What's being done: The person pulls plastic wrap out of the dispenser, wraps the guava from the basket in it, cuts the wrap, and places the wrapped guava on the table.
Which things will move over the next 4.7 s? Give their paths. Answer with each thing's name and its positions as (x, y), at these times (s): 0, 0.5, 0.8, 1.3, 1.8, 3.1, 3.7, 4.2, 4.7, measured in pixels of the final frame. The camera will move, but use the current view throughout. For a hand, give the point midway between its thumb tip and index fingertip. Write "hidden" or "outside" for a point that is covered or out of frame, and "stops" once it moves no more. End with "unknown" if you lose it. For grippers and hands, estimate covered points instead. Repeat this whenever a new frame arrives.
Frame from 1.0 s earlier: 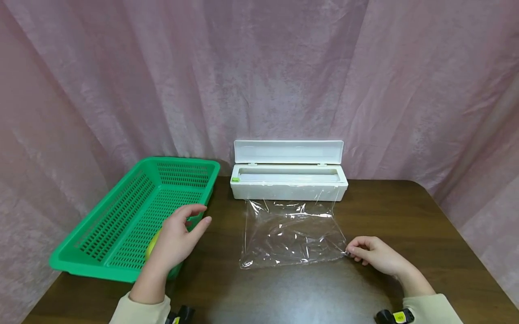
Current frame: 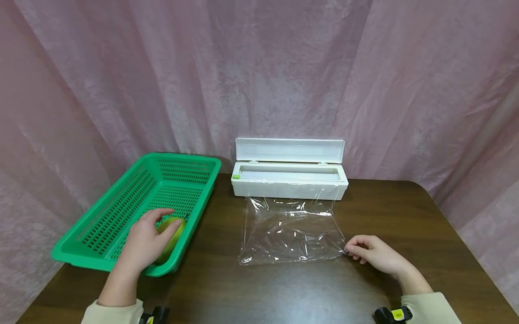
green guava: (169, 237) (168, 238) (167, 238) (166, 238) (165, 237) (164, 209) (172, 200) (177, 198) hidden
left hand: (177, 214) (169, 221) (167, 227) (168, 229) (168, 228) (167, 202) (175, 196) (180, 192) unknown

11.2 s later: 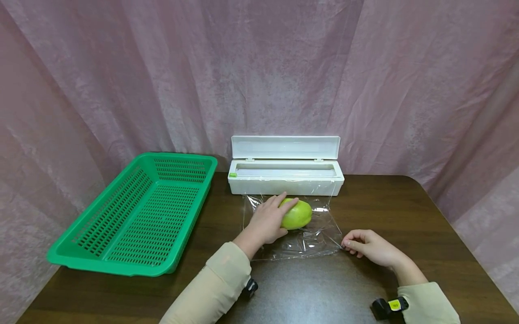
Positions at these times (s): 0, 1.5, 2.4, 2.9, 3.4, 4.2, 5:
clear plastic wrap sheet: (294, 232) (292, 233) (292, 232) (292, 232) (292, 231) (292, 223) (291, 216)
left hand: (290, 214) (265, 215) (258, 251) (254, 257) (252, 252) (251, 239) (251, 222)
right hand: (340, 244) (340, 244) (340, 244) (340, 244) (341, 245) (345, 237) (341, 220)

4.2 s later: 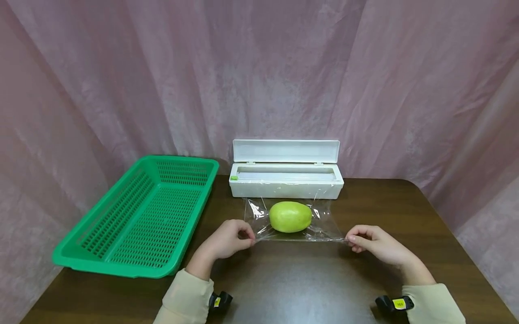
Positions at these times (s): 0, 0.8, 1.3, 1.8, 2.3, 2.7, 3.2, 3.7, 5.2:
green guava: (290, 217) (290, 217) (290, 217) (288, 216) (287, 217) (287, 217) (292, 217) (294, 215) (294, 206)
clear plastic wrap sheet: (292, 226) (291, 218) (291, 217) (287, 215) (286, 216) (286, 216) (291, 216) (293, 214) (294, 205)
left hand: (252, 241) (252, 224) (256, 217) (256, 215) (255, 211) (261, 208) (285, 219) (285, 218) (285, 209)
right hand: (344, 240) (341, 223) (329, 204) (288, 210) (286, 208) (286, 208) (286, 206) (287, 202) (291, 206)

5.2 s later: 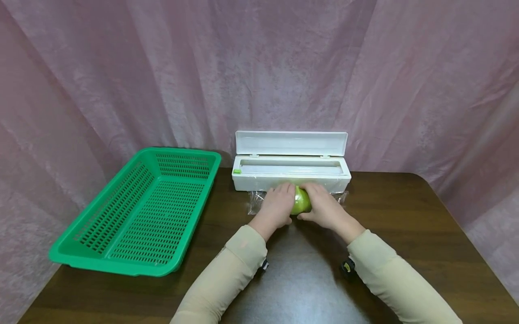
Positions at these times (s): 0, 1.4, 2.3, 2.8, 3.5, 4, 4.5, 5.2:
green guava: (299, 201) (296, 213) (297, 224) (298, 222) (300, 220) (298, 216) (295, 214) (299, 208)
left hand: (290, 204) (289, 215) (289, 228) (291, 224) (291, 221) (290, 217) (291, 216) (293, 208)
right hand: (296, 202) (292, 215) (293, 225) (292, 226) (292, 219) (294, 216) (291, 216) (293, 209)

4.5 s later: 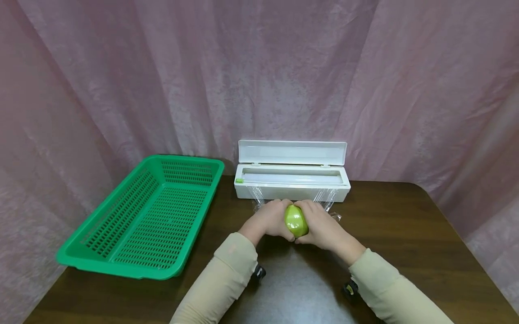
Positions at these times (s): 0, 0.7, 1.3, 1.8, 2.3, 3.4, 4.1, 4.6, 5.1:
green guava: (295, 221) (299, 215) (296, 213) (296, 214) (297, 218) (297, 225) (297, 229) (298, 231) (298, 233)
left hand: (291, 222) (293, 215) (290, 212) (291, 213) (290, 218) (291, 225) (290, 229) (290, 230) (290, 233)
right hand: (291, 223) (293, 215) (290, 213) (291, 215) (292, 218) (293, 226) (293, 229) (293, 230) (293, 233)

